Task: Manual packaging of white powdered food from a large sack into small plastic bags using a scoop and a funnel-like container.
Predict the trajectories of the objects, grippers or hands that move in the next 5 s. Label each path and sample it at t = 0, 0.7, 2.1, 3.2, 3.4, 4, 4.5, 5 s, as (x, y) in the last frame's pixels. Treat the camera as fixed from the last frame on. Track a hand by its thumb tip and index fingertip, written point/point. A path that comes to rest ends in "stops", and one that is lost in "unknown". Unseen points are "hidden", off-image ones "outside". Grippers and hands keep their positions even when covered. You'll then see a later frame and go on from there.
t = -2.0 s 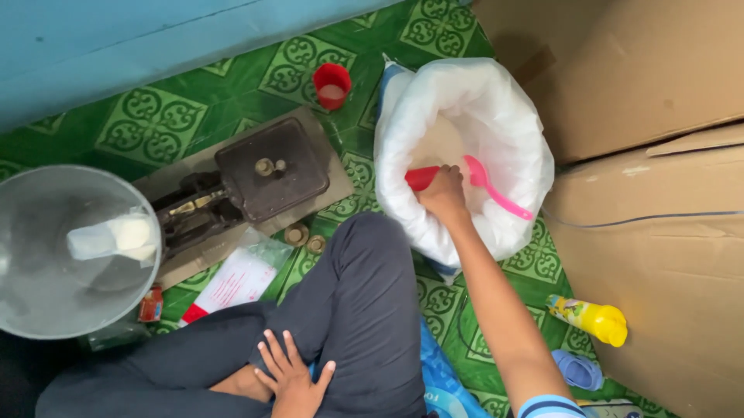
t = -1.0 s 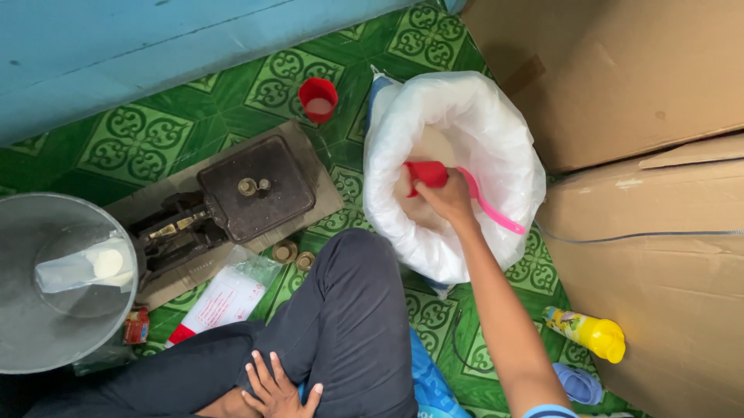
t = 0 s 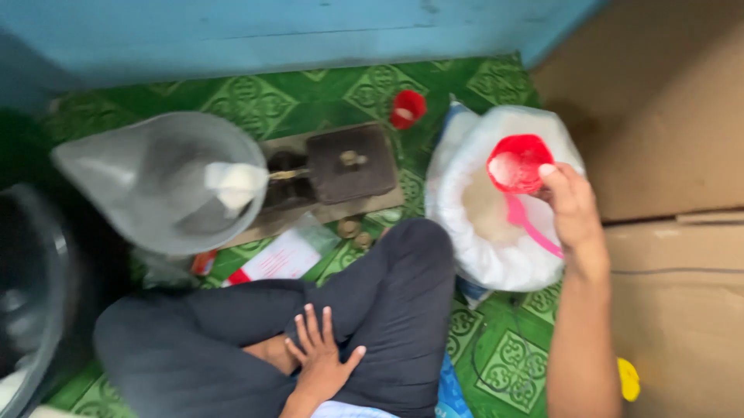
red plastic scooping cup: (520, 164) (254, 152) (204, 152) (288, 148) (356, 161) (528, 193) (488, 199) (501, 186)
left hand: (362, 345)/(325, 309) (274, 309)/(282, 283) (136, 205)/(159, 164) (312, 298)/(317, 274) (343, 297)/(336, 282) (350, 302)/(342, 279) stops
right hand: (544, 168)/(535, 177) (256, 173)/(275, 125) (219, 197)/(210, 117) (298, 155)/(306, 135) (371, 167)/(365, 146) (528, 198)/(540, 200) (471, 202)/(509, 202) (502, 180)/(502, 198)

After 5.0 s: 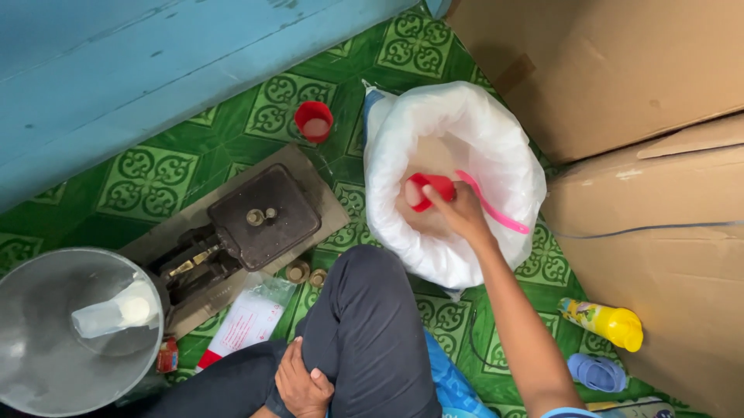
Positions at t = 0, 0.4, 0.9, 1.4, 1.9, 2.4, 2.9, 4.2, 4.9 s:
red plastic scooping cup: (429, 190) (446, 190) (307, 252) (66, 345) (37, 342) (27, 349) (15, 360) (431, 218) (452, 193)
left hand: (313, 367)/(300, 340) (313, 368)/(300, 341) (316, 365)/(297, 342) (312, 374)/(292, 354) (307, 379)/(293, 357) (306, 381)/(292, 359) (297, 385)/(291, 361) (301, 352)/(302, 345) (415, 262)/(416, 258)
right hand: (425, 188)/(437, 200) (458, 187)/(463, 186) (308, 253)/(332, 227) (56, 382)/(93, 298) (54, 378)/(45, 308) (61, 379)/(23, 324) (58, 388)/(2, 335) (442, 219)/(451, 206) (437, 208)/(477, 183)

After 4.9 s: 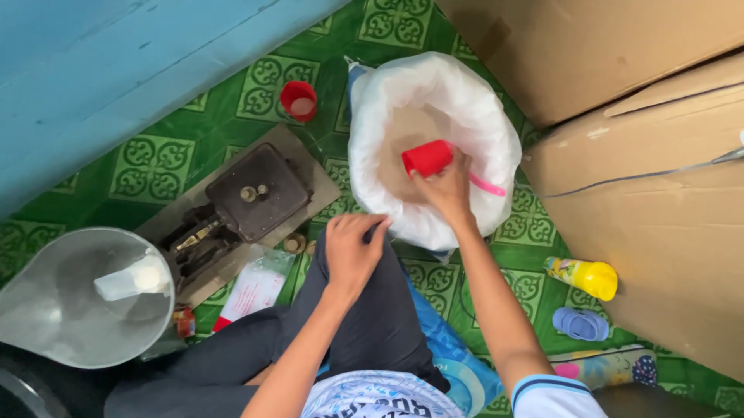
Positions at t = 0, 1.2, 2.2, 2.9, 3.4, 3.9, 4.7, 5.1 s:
red plastic scooping cup: (427, 159) (434, 163) (106, 270) (64, 301) (56, 311) (60, 307) (60, 310) (74, 295)
left hand: (388, 223)/(387, 219) (216, 393)/(209, 396) outside stops
right hand: (412, 174)/(450, 148) (435, 167)/(452, 160) (108, 292)/(123, 237) (91, 328)/(58, 275) (87, 338)/(45, 288) (95, 332)/(46, 285) (102, 332)/(46, 289) (101, 323)/(74, 268)

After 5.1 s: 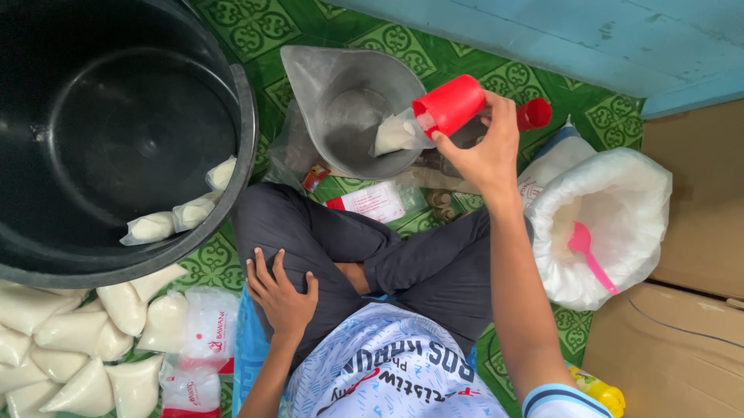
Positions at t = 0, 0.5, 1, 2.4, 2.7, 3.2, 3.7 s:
red plastic scooping cup: (449, 107) (447, 109) (443, 108) (546, 150) (631, 201) (572, 227) (565, 226)
left hand: (305, 275)/(280, 252) (306, 274)/(281, 252) (305, 275)/(281, 253) (316, 269)/(292, 249) (318, 265)/(295, 250) unknown
right hand: (434, 139)/(480, 94) (432, 142)/(476, 92) (430, 145)/(473, 90) (566, 164)/(556, 142) (651, 213)/(640, 204) (551, 235)/(593, 232) (591, 235)/(585, 235)

